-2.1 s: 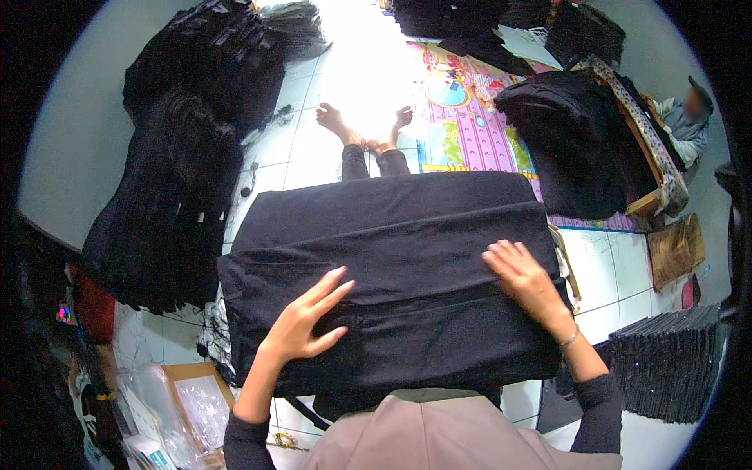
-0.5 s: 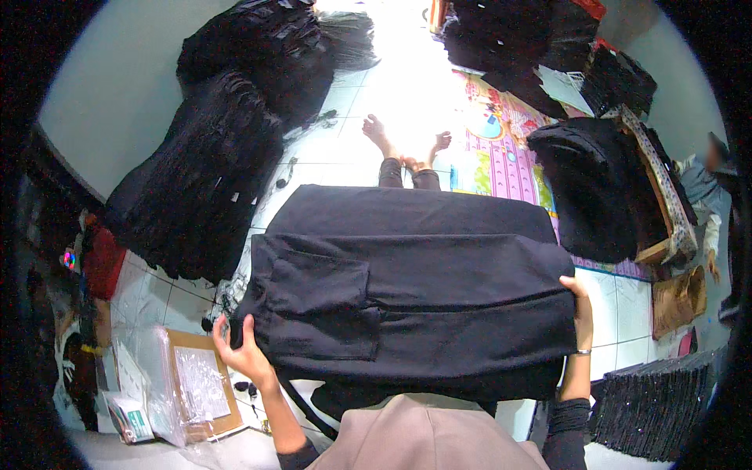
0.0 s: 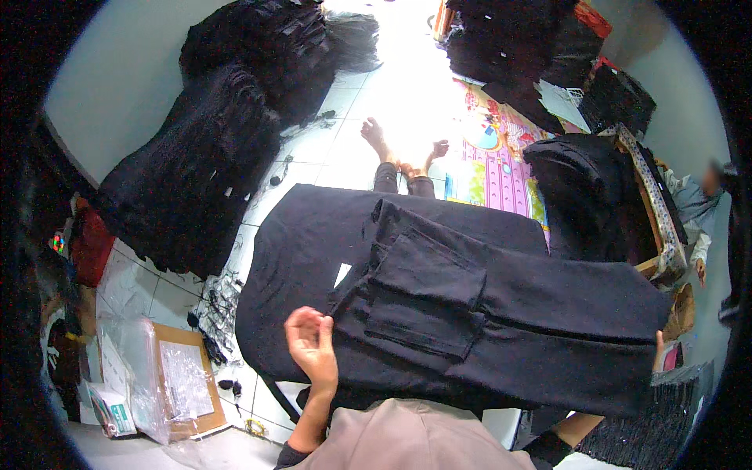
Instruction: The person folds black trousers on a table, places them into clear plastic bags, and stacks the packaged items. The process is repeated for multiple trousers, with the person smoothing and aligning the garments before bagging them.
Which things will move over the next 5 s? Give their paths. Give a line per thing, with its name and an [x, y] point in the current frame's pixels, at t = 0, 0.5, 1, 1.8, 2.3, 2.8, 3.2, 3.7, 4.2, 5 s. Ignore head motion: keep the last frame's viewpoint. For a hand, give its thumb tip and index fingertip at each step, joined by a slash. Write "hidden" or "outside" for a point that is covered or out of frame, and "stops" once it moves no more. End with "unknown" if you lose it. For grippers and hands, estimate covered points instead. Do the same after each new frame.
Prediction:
black T-shirt with white tag: [493, 315] [431, 304] [412, 300] [442, 269] [424, 289] [425, 290] [431, 286] [420, 282] [418, 289] [420, 315]
left hand: [330, 315]/[312, 307] [345, 316]/[344, 312] [339, 314]/[324, 317] [333, 194]/[350, 178] [334, 348]/[338, 335] [385, 259]/[380, 233] [395, 232]/[368, 211] [397, 233]/[371, 211] [352, 339]/[326, 295] [333, 314]/[326, 300]
right hand: [632, 338]/[643, 320] [397, 242]/[405, 223] [380, 208]/[394, 203] [380, 359]/[409, 358] [495, 352]/[493, 333] [473, 317]/[486, 287] [472, 226]/[479, 221] [438, 252]/[451, 223] [402, 305]/[413, 293] [503, 349]/[505, 340]

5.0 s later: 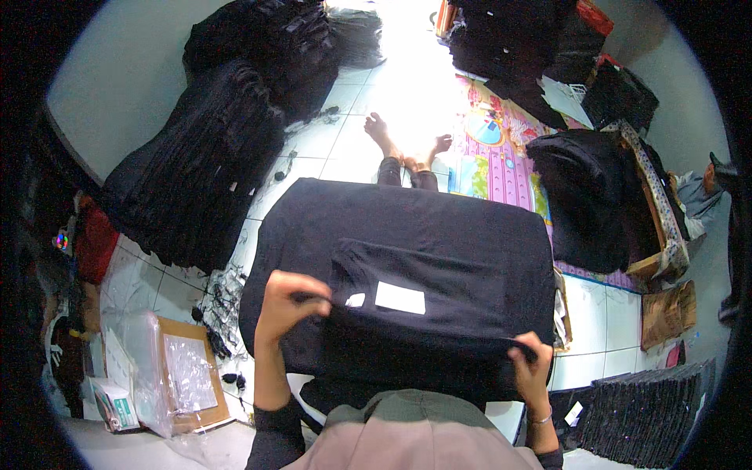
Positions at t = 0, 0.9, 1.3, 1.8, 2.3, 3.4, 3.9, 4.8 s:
black T-shirt with white tag: [423, 305] [412, 292] [414, 293] [409, 290] [408, 294] [497, 302] [502, 298] [482, 287]
clear plastic bag: hidden hidden [161, 375] [153, 371] [144, 370] [348, 271] [344, 270] [337, 250]
left hand: [337, 304]/[331, 291] [166, 307]/[160, 297] [147, 330]/[142, 339] [142, 333]/[143, 339] [135, 341]/[139, 343] [433, 299]/[415, 254] [408, 343]/[403, 306] [368, 258]/[382, 258]
right hand: [506, 341]/[508, 332] [423, 258]/[444, 265] [426, 257]/[444, 264] [418, 261]/[435, 267] [417, 265]/[433, 266] [519, 299]/[532, 286] [525, 307]/[537, 293] [501, 317]/[514, 299]

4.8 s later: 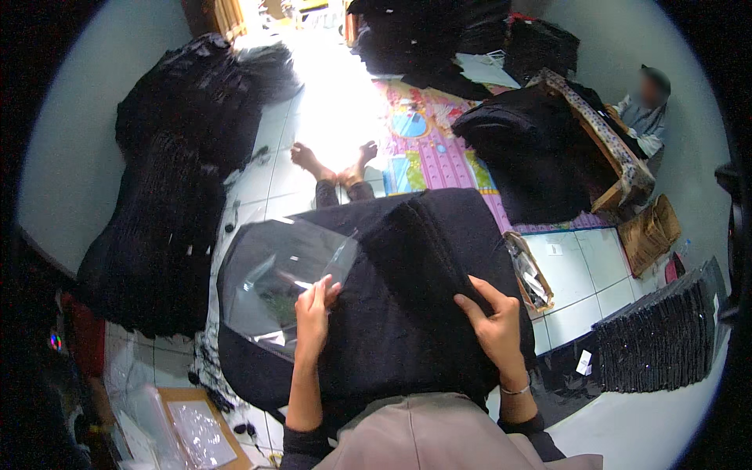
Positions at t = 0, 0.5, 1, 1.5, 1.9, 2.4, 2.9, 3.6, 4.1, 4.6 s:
black T-shirt with white tag: [429, 276] [402, 323] [398, 319] [398, 337] [403, 322] [346, 276] [354, 270] [354, 271] [342, 277] [342, 274]
clear plastic bag: [288, 282] [280, 285] [287, 290] [314, 284] [332, 289] [341, 278] [351, 274] [351, 275] [342, 279] [342, 276]
left hand: [317, 281]/[332, 278] [326, 286]/[324, 274] [321, 273]/[332, 262] [384, 303]/[382, 270] [315, 329]/[274, 316] [344, 344]/[302, 328] [390, 350]/[389, 345] [370, 354]/[358, 353] [297, 318]/[311, 318] [310, 322]/[313, 342]
right hand: [454, 299]/[463, 277] [436, 321]/[436, 300] [425, 316]/[426, 300] [423, 339]/[416, 321] [500, 324]/[503, 328] [408, 285]/[415, 281] [419, 299]/[433, 281] [328, 268]/[307, 243] [280, 270]/[269, 250] [272, 267]/[260, 248]

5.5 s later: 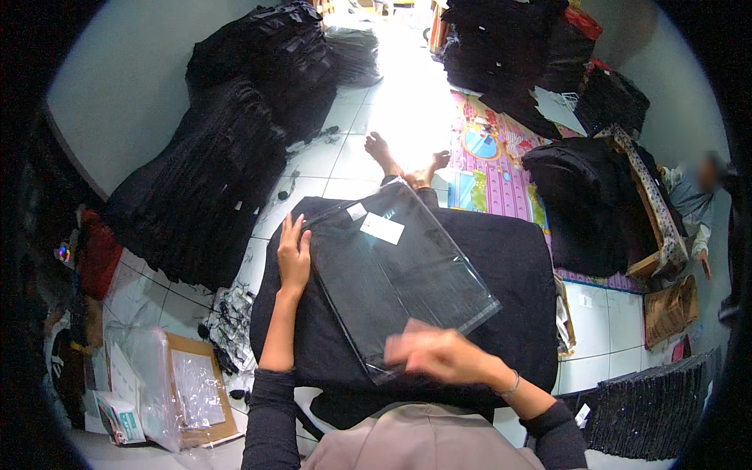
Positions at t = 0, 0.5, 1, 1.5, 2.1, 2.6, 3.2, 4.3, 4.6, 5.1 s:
black T-shirt with white tag: [397, 276] [417, 253] [464, 201] [414, 298] [414, 290] [413, 287] [415, 300] [429, 300] [410, 296] [405, 298]
clear plastic bag: [397, 280] [417, 256] [464, 203] [414, 301] [415, 292] [413, 290] [415, 303] [429, 304] [410, 301] [405, 301]
left hand: [310, 231]/[303, 216] [311, 282]/[303, 263] [299, 272]/[296, 261] [479, 394]/[492, 358] [481, 375]/[511, 341] [482, 376]/[507, 355] [453, 384]/[470, 357] [423, 381]/[435, 370] [346, 361]/[360, 352] [324, 356]/[323, 358]
right hand: [413, 367]/[401, 360] [449, 195]/[459, 195] [479, 120]/[486, 125] [509, 295]/[510, 281] [408, 315]/[416, 298] [468, 346]/[468, 329] [460, 253]/[470, 255] [459, 262]/[472, 234] [463, 246]/[465, 224] [479, 340]/[476, 335]

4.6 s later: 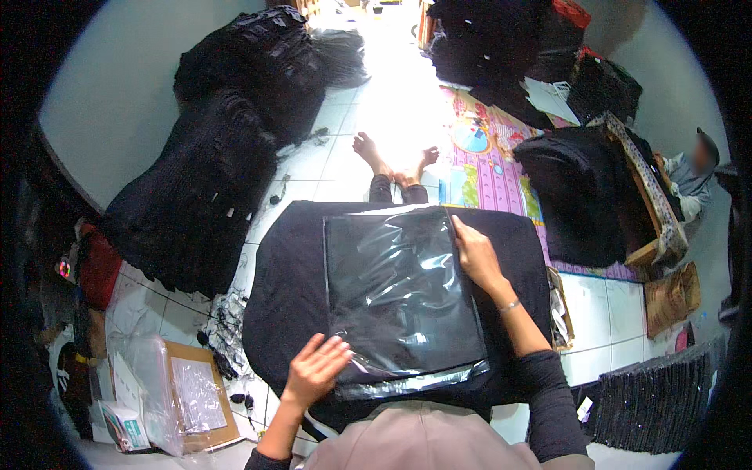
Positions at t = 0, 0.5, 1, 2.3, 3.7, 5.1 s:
black T-shirt with white tag: [399, 296] [393, 298] [379, 163] [408, 298] [409, 270] [408, 266]
clear plastic bag: [399, 301] [393, 301] [378, 151] [408, 298] [410, 275] [408, 268]
left hand: [338, 362]/[352, 353] [315, 358]/[315, 360] [144, 145]/[179, 96] [395, 238]/[378, 212] [337, 356]/[351, 333] [346, 321]/[341, 327]
right hand: [452, 243]/[454, 221] [472, 338]/[468, 333] [597, 132]/[597, 119] [421, 246]/[428, 217] [352, 363]/[359, 358] [435, 344]/[449, 330]

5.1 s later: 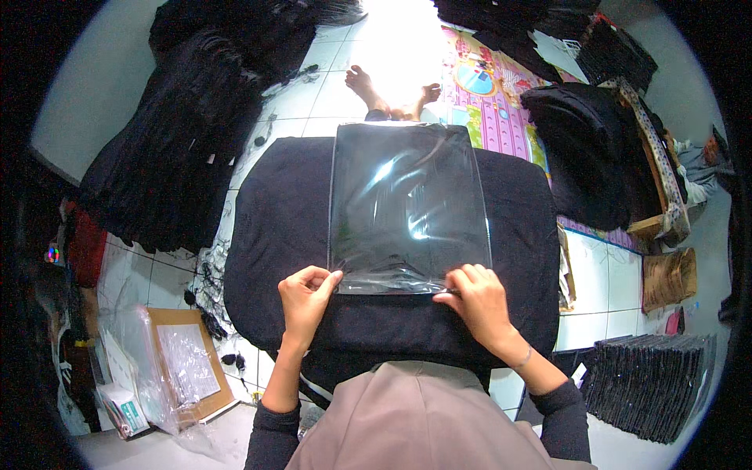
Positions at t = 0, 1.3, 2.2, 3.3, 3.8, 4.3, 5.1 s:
black T-shirt with white tag: [408, 209] [456, 232] [417, 215] [615, 405] [557, 386] [556, 383] [573, 382]
clear plastic bag: [408, 211] [456, 232] [417, 215] [615, 405] [557, 386] [556, 383] [573, 382]
left hand: [338, 272]/[333, 279] [295, 277]/[275, 257] [374, 270]/[362, 236] [311, 254]/[313, 241] [306, 258]/[309, 243] [300, 261]/[303, 248] [235, 311]/[233, 315]
right hand: [437, 298]/[452, 283] [392, 155]/[388, 102] [382, 267]/[393, 230] [633, 406]/[647, 398] [574, 375]/[579, 386] [554, 371]/[563, 375] [583, 301]/[594, 293]

